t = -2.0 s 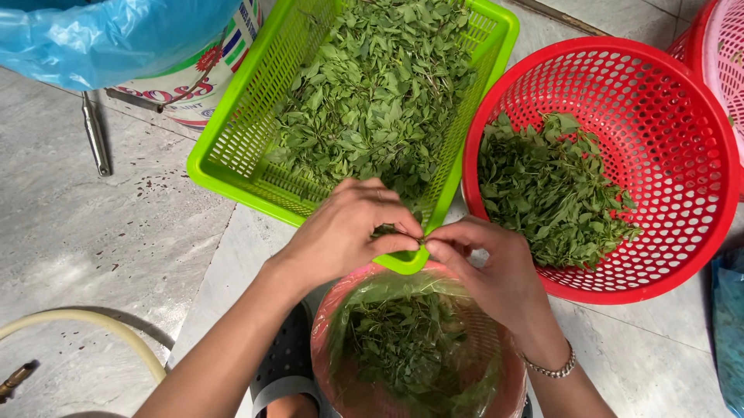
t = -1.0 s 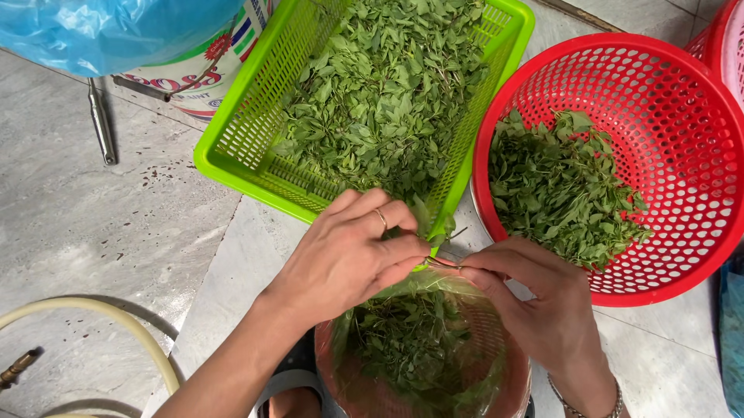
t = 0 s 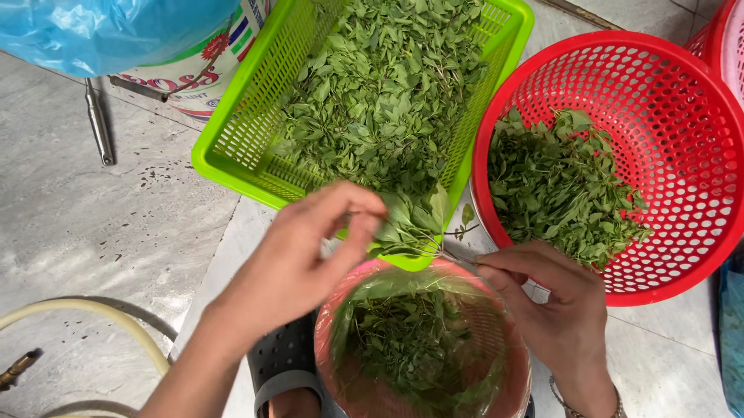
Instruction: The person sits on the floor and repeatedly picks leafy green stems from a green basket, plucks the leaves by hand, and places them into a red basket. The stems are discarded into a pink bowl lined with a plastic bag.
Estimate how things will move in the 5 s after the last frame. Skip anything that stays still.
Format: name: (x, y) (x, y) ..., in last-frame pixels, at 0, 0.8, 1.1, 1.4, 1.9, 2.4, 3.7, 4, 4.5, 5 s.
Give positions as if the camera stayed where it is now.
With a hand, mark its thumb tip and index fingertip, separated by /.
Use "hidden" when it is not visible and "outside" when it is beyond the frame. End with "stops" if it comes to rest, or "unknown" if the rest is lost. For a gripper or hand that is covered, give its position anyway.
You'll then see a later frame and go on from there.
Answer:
long leafy herb stem: (425, 236) (421, 239) (419, 243) (424, 245) (419, 246) (416, 255) (428, 241) (432, 246) (440, 251) (435, 255)
handful of plucked green leaves: hidden (343, 228) (314, 203) hidden hidden hidden (351, 225) (334, 222) (308, 217) (310, 219)
left hand: (377, 227)/(386, 229) (387, 222)/(391, 213) (308, 168)/(314, 168) (402, 252)/(401, 247) (393, 255)/(395, 249) (400, 263)/(407, 256) (380, 239)/(379, 226) (404, 255)/(402, 255) (304, 178)/(308, 180) (360, 213)/(358, 204)
right hand: (484, 270)/(482, 265) (478, 278)/(480, 268) (479, 279)/(481, 269) (471, 280)/(472, 272) (451, 273)/(447, 267) (440, 279)/(425, 271) (473, 272)/(467, 264) (468, 275)/(462, 266) (481, 278)/(477, 264) (471, 279)/(467, 264)

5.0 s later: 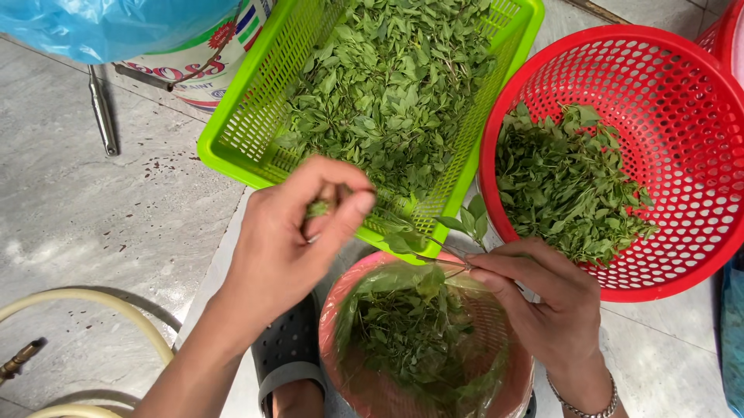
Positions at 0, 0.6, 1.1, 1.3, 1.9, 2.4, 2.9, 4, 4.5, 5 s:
long leafy herb stem: (442, 248) (441, 262) (440, 259) (447, 271) (460, 285) (460, 287) (449, 275) hidden hidden hidden
handful of plucked green leaves: (319, 209) (330, 209) (337, 209) (331, 207) (335, 226) (411, 283) (380, 258) (278, 227) (266, 245) (264, 241)
left hand: (369, 204)/(367, 195) (360, 262)/(378, 276) (380, 226)/(386, 221) (334, 187)/(342, 187) (341, 185)/(344, 189) (440, 300)/(439, 293) (423, 280)/(430, 278) (269, 167)/(284, 183) (265, 185)/(284, 197) (270, 187)/(287, 198)
right hand: (478, 272)/(474, 258) (468, 286)/(464, 266) (467, 278)/(466, 263) (474, 281)/(473, 270) (460, 328)/(462, 254) (439, 323)/(455, 243) (472, 279)/(468, 284) (419, 213)/(423, 223) (358, 185)/(364, 192) (359, 183)/(356, 179)

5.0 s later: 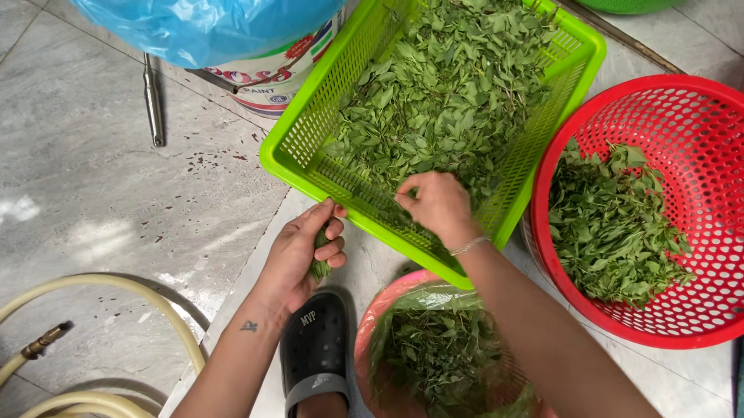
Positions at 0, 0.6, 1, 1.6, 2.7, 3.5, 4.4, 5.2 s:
handful of plucked green leaves: (320, 253) (409, 261) (453, 288) (441, 319) (328, 242) (334, 258) (431, 275) (428, 278)
small leafy herb sprig: (409, 200) (486, 262) (514, 294) (495, 288) hidden hidden hidden hidden
thin herb sprig: hidden hidden hidden hidden hidden (441, 236) (485, 287) (488, 298)
left hand: (332, 200)/(346, 213) (460, 259)/(464, 269) (507, 292)/(510, 295) (489, 289)/(480, 289) (341, 200)/(353, 197) (357, 217)/(367, 218) (480, 276)/(468, 275) (472, 283)/(467, 285)
right hand: (405, 201)/(400, 196) (474, 255)/(460, 250) (504, 274)/(493, 269) (508, 276)/(502, 265) (442, 223)/(440, 214) (437, 227)/(432, 222) (504, 302)/(489, 292) (522, 286)/(507, 281)

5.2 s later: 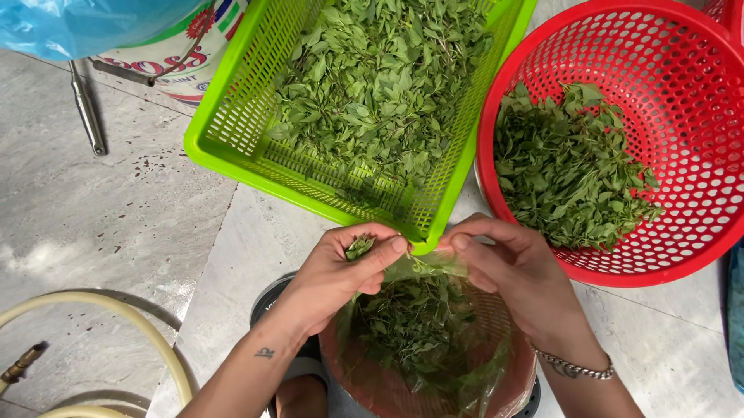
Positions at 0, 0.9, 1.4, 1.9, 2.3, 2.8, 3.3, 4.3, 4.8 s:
handful of plucked green leaves: (359, 248) (363, 270) (360, 269) (292, 234) (280, 250) (267, 253) (276, 252) (327, 243) (282, 248)
thin herb sprig: (423, 260) (414, 272) (413, 275) hidden hidden hidden hidden hidden hidden
left hand: (404, 247)/(401, 249) (409, 263)/(417, 270) (406, 274)/(412, 268) (316, 212)/(322, 214) (295, 199)/(312, 207) (283, 195)/(304, 208) (294, 194)/(316, 200) (354, 222)/(374, 216) (295, 200)/(315, 196)
right hand: (457, 242)/(443, 240) (434, 257)/(426, 254) (428, 257)/(418, 253) (405, 317)/(401, 318) (400, 204)/(394, 200) (376, 193)/(373, 197) (380, 203)/(376, 200) (398, 196)/(388, 188) (403, 200)/(402, 200)

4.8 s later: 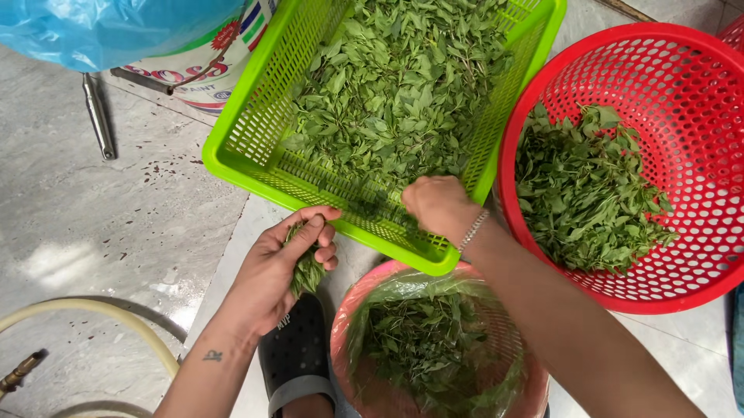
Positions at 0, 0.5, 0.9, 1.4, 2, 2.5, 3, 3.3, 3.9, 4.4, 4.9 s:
handful of plucked green leaves: (303, 267) (309, 270) (312, 270) (313, 269) (313, 269) (288, 264) (290, 275) (290, 277) (303, 275) (362, 279) (380, 299)
small herb scrap: hidden hidden hidden (418, 240) (455, 350) hidden hidden hidden hidden hidden hidden
leafy herb tip: hidden hidden hidden hidden hidden hidden hidden hidden (440, 247) (470, 300) (477, 308)
left hand: (319, 219)/(338, 214) (322, 222)/(340, 221) (327, 223)/(344, 223) (325, 222)/(343, 220) (328, 226)/(344, 225) (296, 217)/(315, 214) (298, 226)/(316, 226) (298, 225)/(316, 225) (312, 225)/(330, 222) (392, 263)/(406, 263) (485, 346)/(490, 331)
right hand: (417, 215)/(416, 215) (408, 215)/(399, 218) (407, 210)/(406, 214) (433, 241)/(415, 233) (460, 346)/(442, 339) (386, 205)/(396, 205) (385, 205)/(380, 211) (391, 208)/(380, 215) (448, 249)/(439, 229) (478, 296)/(465, 276) (472, 317)/(475, 311)

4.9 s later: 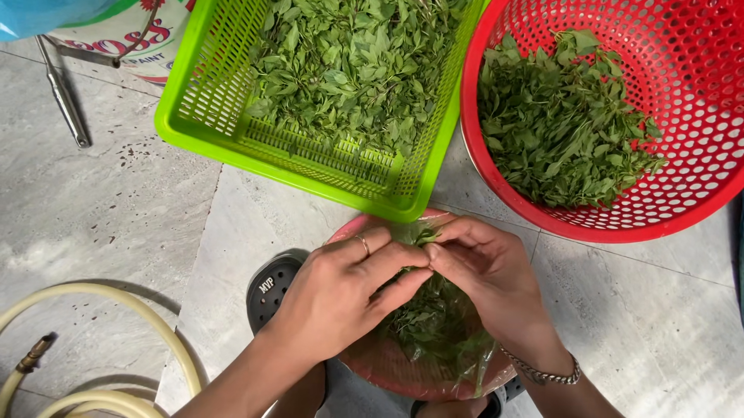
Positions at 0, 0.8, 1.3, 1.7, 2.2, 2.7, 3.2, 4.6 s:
handful of plucked green leaves: (331, 244) (363, 273) (348, 289) (343, 289) (348, 294) (345, 286) (321, 266) (342, 297)
leafy herb tip: (424, 240) (432, 275) (422, 273) (422, 268) (401, 265) (409, 275) (435, 264) (417, 282)
left hand: (424, 272)/(429, 258) (409, 277)/(408, 278) (385, 264)/(386, 269) (376, 252)/(361, 267) (384, 250)/(374, 260) (367, 242)/(372, 244) (342, 225)/(346, 219) (388, 289)/(393, 289)
right hand: (427, 253)/(429, 248) (446, 283)/(445, 261) (446, 289)/(419, 252) (451, 268)/(417, 252) (398, 299)/(394, 268) (431, 258)/(401, 264) (436, 278)/(409, 237) (428, 301)/(411, 239)

